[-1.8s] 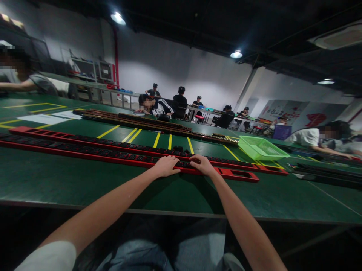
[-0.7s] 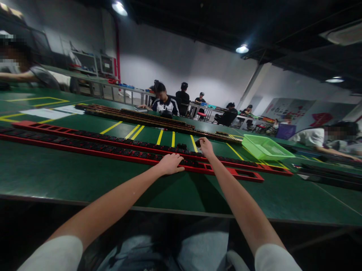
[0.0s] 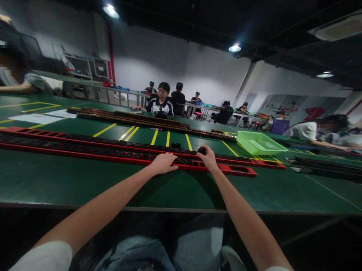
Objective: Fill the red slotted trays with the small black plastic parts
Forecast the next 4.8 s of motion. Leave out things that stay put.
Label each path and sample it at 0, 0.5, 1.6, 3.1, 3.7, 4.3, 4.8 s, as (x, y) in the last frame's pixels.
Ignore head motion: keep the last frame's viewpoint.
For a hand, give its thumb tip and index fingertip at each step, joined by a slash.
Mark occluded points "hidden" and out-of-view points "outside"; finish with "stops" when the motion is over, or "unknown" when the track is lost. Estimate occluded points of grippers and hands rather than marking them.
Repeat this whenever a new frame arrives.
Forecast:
small black plastic part: (202, 151) (199, 153) (197, 158) stops
right hand: (197, 153)/(200, 147) (196, 156)/(196, 149) (197, 163)/(194, 158) (195, 163)/(191, 158) (196, 164)/(192, 159) (195, 164)/(192, 160) (197, 161)/(194, 160)

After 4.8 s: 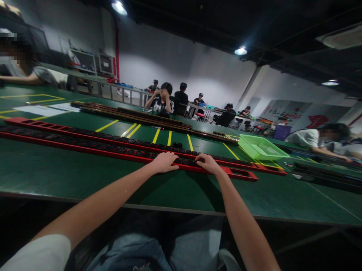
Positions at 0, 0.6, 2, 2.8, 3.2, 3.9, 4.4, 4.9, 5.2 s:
small black plastic part: hidden hidden (180, 146) (180, 146) (178, 145) (190, 143) (216, 154) (211, 156) (210, 158)
right hand: (198, 162)/(195, 161) (197, 163)/(195, 162) (196, 166)/(194, 162) (182, 146)/(182, 141) (178, 146)/(179, 145) (193, 142)/(188, 142) (217, 153)/(214, 154) (207, 158)/(208, 154) (207, 161)/(206, 153)

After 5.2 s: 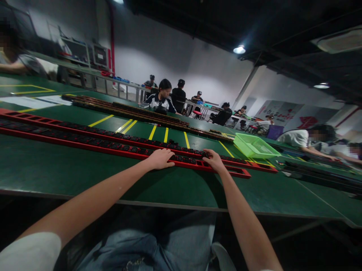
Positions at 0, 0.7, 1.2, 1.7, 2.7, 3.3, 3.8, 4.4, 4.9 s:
long red slotted tray: (124, 149) (124, 149) (124, 149) (124, 149) (122, 147) (111, 147) stops
small black plastic part: (206, 155) (204, 158) (203, 159) (202, 160) (203, 162) hidden hidden hidden hidden
small black plastic part: hidden hidden hidden hidden (175, 145) (175, 145) (175, 145) (177, 139) (192, 156)
right hand: (204, 158)/(203, 151) (200, 161)/(200, 157) (200, 163)/(198, 158) (199, 165)/(197, 159) (199, 170)/(198, 161) (182, 166)/(183, 160) (177, 142)/(177, 141) (178, 142)/(177, 140) (193, 150)/(193, 158)

